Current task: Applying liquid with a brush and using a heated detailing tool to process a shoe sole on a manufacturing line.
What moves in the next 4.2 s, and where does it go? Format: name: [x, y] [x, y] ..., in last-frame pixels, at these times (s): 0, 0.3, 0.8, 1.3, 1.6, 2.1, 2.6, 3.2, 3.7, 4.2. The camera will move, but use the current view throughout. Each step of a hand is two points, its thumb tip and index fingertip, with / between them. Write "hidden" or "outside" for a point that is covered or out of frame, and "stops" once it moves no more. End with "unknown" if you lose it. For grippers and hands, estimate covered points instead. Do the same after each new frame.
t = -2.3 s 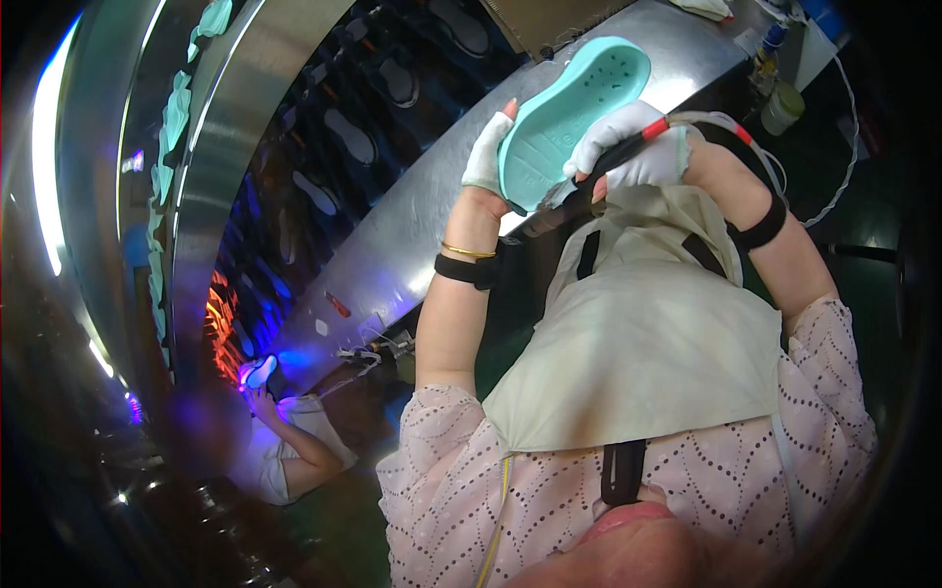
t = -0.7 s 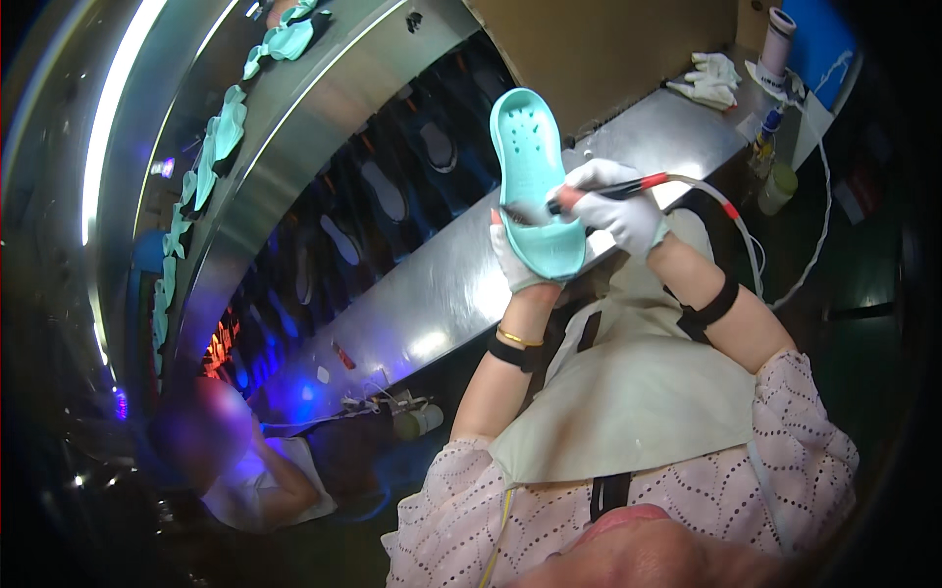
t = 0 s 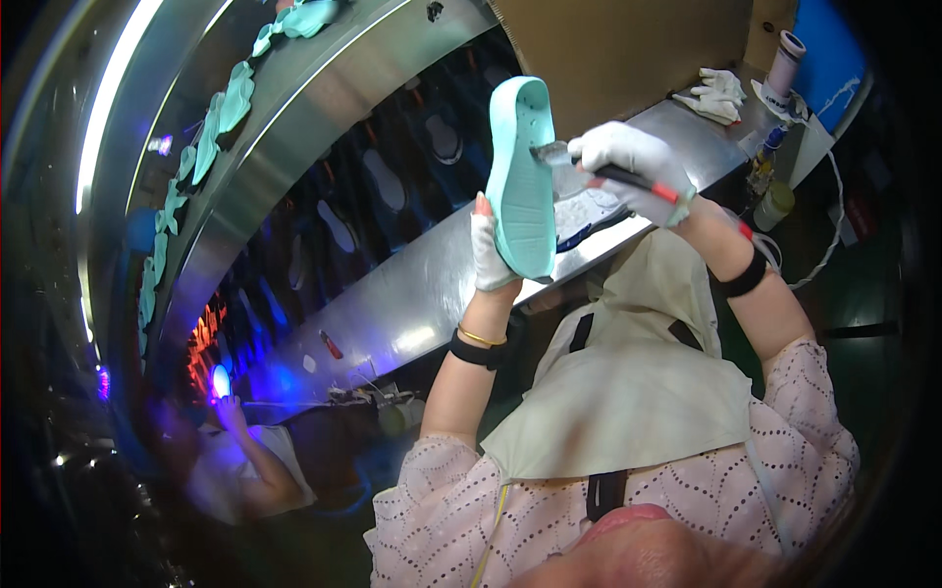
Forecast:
brush with black and red handle: [606, 171] [612, 186] [599, 118] [643, 107] [656, 147] [662, 136] [632, 235] [581, 278] [620, 291] [615, 286]
turquoise shoe sole: [523, 179] [516, 181] [510, 149] outside outside outside hidden hidden hidden hidden
turquoise shoe sole: [311, 18] [311, 18] [311, 18] [311, 18] [324, 6] [295, 97] [542, 319] [549, 296] [554, 302] [523, 240]
left hand: [475, 196]/[522, 179] [463, 200]/[512, 179] [451, 170]/[511, 143] [338, 2]/outside [356, 11]/[352, 3] [186, 137]/[179, 137] [478, 251]/[551, 233] [480, 242]/[539, 227] [506, 282]/[575, 272] [502, 267]/[544, 235]
right hand: [598, 185]/[594, 171] [593, 191]/[591, 187] [598, 110]/[585, 97] [656, 87]/[630, 79] [646, 156]/[642, 129] [662, 133]/[651, 113] [609, 246]/[606, 227] [563, 277]/[558, 262] [592, 303]/[589, 296] [577, 290]/[578, 284]

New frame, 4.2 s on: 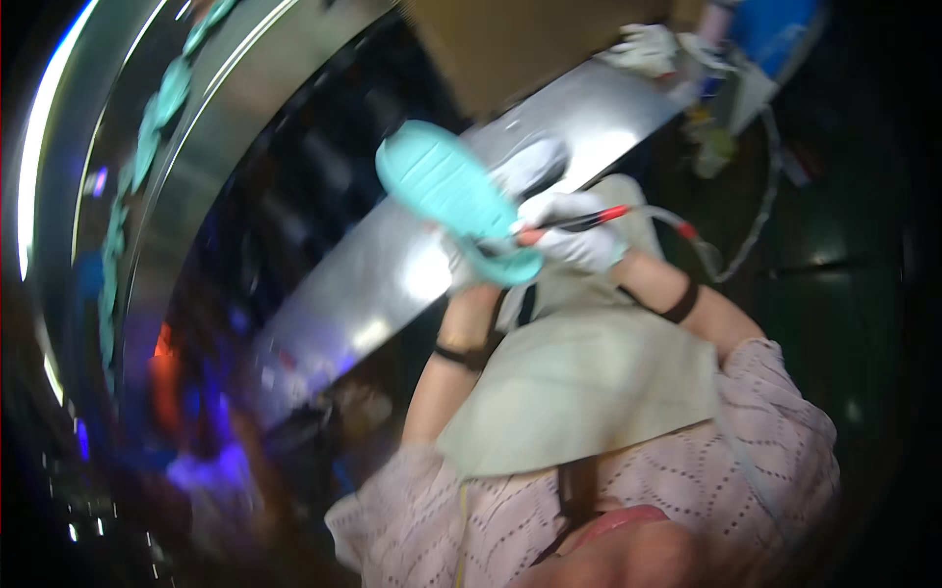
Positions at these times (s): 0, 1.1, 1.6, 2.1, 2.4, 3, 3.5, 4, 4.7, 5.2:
brush with black and red handle: [562, 226] [552, 225] [542, 234] [550, 191] [559, 168] [528, 167] [542, 232] [549, 248] [555, 236] [559, 260]
turquoise shoe sole: [458, 198] [470, 191] [469, 208] [475, 210] [419, 175] [500, 228] [475, 223] [456, 216] [462, 166] [456, 164]
left hand: [440, 227]/[480, 191] [418, 193]/[486, 175] [447, 177]/[474, 178] [451, 173]/[480, 182] [365, 182]/[414, 156] [459, 220]/[493, 194] [427, 214]/[467, 183] [403, 211]/[447, 178] [404, 206]/[467, 163] [400, 183]/[462, 150]
right hand: [522, 236]/[522, 231] [532, 263]/[528, 247] [523, 263]/[526, 251] [530, 221]/[530, 215] [541, 196]/[537, 185] [498, 176]/[495, 159] [519, 244]/[513, 232] [523, 260]/[518, 253] [526, 245]/[527, 237] [525, 274]/[529, 266]

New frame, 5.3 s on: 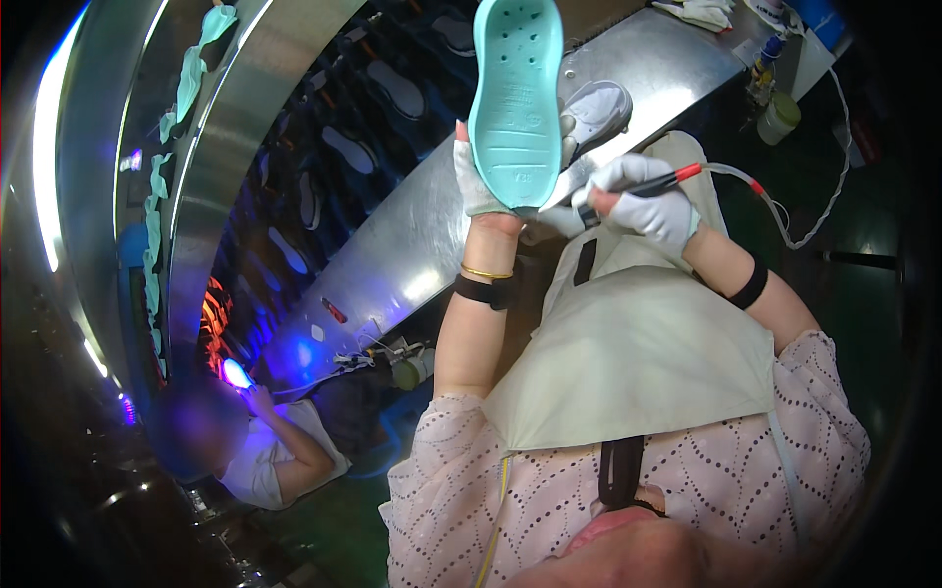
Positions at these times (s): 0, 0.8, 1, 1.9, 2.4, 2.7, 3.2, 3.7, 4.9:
brush with black and red handle: [627, 194] [619, 147] [637, 126] [603, 89] [584, 76] [583, 84] [580, 144] [514, 136] [614, 133]
turquoise shoe sole: [517, 100] [569, 131] [562, 132] [510, 113] [497, 120] [481, 144] [456, 147] [408, 147] outside
turquoise shoe sole: hidden hidden hidden [218, 22] [218, 22] [218, 22] [218, 22] [218, 22] [320, 209]
left hand: [453, 122]/[527, 89] [520, 113]/[536, 106] [511, 114]/[542, 114] [469, 140]/[525, 106] [453, 147]/[516, 111] [435, 160]/[497, 128] [420, 157]/[478, 127] [370, 162]/[444, 109] [143, 229]/[172, 238]
right hand: [589, 206]/[590, 199] [613, 184]/[595, 166] [626, 165]/[607, 146] [563, 91]/[560, 90] [555, 90]/[552, 77] [562, 103]/[557, 88] [551, 164]/[553, 160] [500, 145]/[487, 127] [588, 140]/[586, 120]

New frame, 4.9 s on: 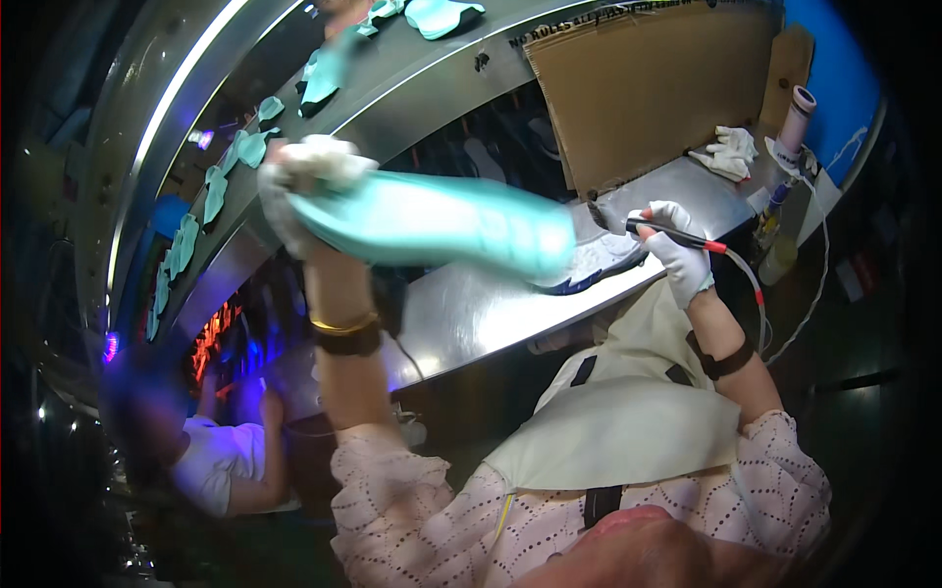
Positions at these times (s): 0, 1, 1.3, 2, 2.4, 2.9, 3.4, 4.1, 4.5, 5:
brush with black and red handle: [659, 229] [602, 270] [596, 308] [620, 321] [617, 312] [600, 328] [602, 324] [619, 283] [612, 256] [600, 279]
turquoise shoe sole: [434, 223] [567, 315] [552, 322] [540, 306] [517, 277] [536, 271] [552, 282] [522, 256] [533, 297] [559, 300]
left hand: [286, 153]/[310, 175] [507, 270]/[558, 254] [492, 276]/[552, 259] [496, 303]/[564, 283] [461, 290]/[533, 250] [480, 264]/[567, 254] [524, 243]/[565, 257] [478, 225]/[523, 227] [504, 278]/[547, 265] [513, 275]/[558, 260]
right hand: [641, 232]/[641, 218] [575, 277]/[576, 262] [577, 315]/[575, 306] [597, 327]/[598, 324] [584, 317]/[591, 315] [583, 349]/[586, 333] [583, 348]/[582, 339] [595, 303]/[595, 294] [590, 259]/[589, 250] [572, 288]/[573, 281]

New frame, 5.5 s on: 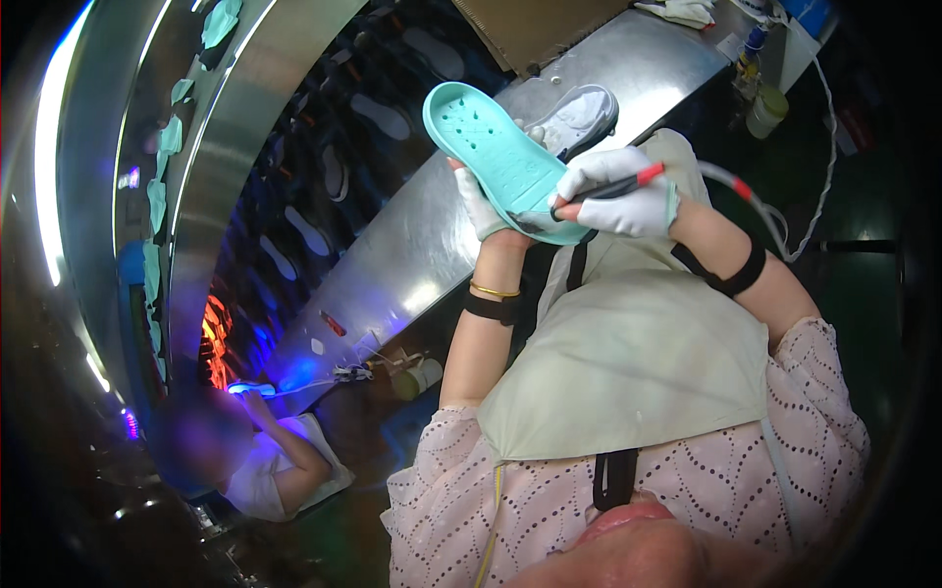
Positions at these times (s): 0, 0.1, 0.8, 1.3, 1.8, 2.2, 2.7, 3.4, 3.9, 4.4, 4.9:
brush with black and red handle: [601, 193] [606, 162] [598, 203] [609, 188] [595, 172] [604, 141] [563, 153] [552, 99] [531, 106] [552, 207] [545, 221]
turquoise shoe sole: [505, 163] [508, 161] [496, 117] [497, 120] [543, 144] [526, 142] [494, 142] [490, 150] [466, 154] [434, 153] [440, 150]
left hand: [445, 158]/[497, 121] [445, 158]/[496, 120] [443, 157]/[495, 108] [435, 137]/[501, 100] [477, 125]/[523, 131] [461, 123]/[512, 126] [442, 170]/[486, 134] [446, 179]/[488, 141] [414, 184]/[460, 146] [391, 183]/[436, 147] [386, 187]/[436, 145]
right hand: [571, 203]/[567, 193] [571, 181]/[569, 176] [567, 209]/[569, 200] [573, 204]/[569, 196] [577, 211]/[565, 192] [582, 179]/[570, 166] [532, 165]/[530, 164] [517, 97]/[516, 94] [528, 129]/[510, 112] [542, 215]/[526, 211] [543, 229]/[533, 227]

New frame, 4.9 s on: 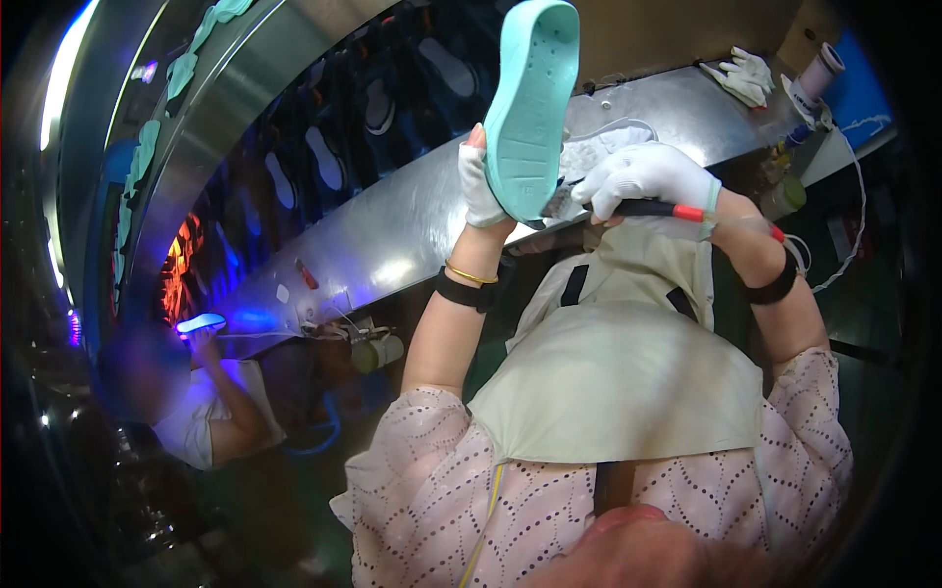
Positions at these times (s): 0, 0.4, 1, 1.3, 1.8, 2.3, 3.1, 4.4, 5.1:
brush with black and red handle: [629, 209] [611, 206] [630, 118] [619, 167] [601, 197] [683, 142] [659, 151] [617, 144] [602, 232]
turquoise shoe sole: [530, 113] [558, 136] [553, 159] [542, 146] [518, 160] [489, 80] outside hidden hidden
turquoise shoe sole: hidden hidden outside outside outside outside outside [573, 229] [543, 235]
left hand: [470, 125]/[530, 107] [487, 125]/[529, 120] [500, 139]/[554, 145] [488, 140]/[542, 131] [468, 171]/[520, 150] [412, 87]/[493, 60] outside [493, 165]/[563, 148] [466, 171]/[540, 156]
right hand: [621, 216]/[618, 210] [597, 228]/[589, 224] [597, 133]/[599, 128] [592, 180]/[596, 183] [576, 199]/[576, 190] [658, 151]/[661, 133] [641, 154]/[639, 134] [593, 148]/[593, 125] [579, 238]/[576, 224]

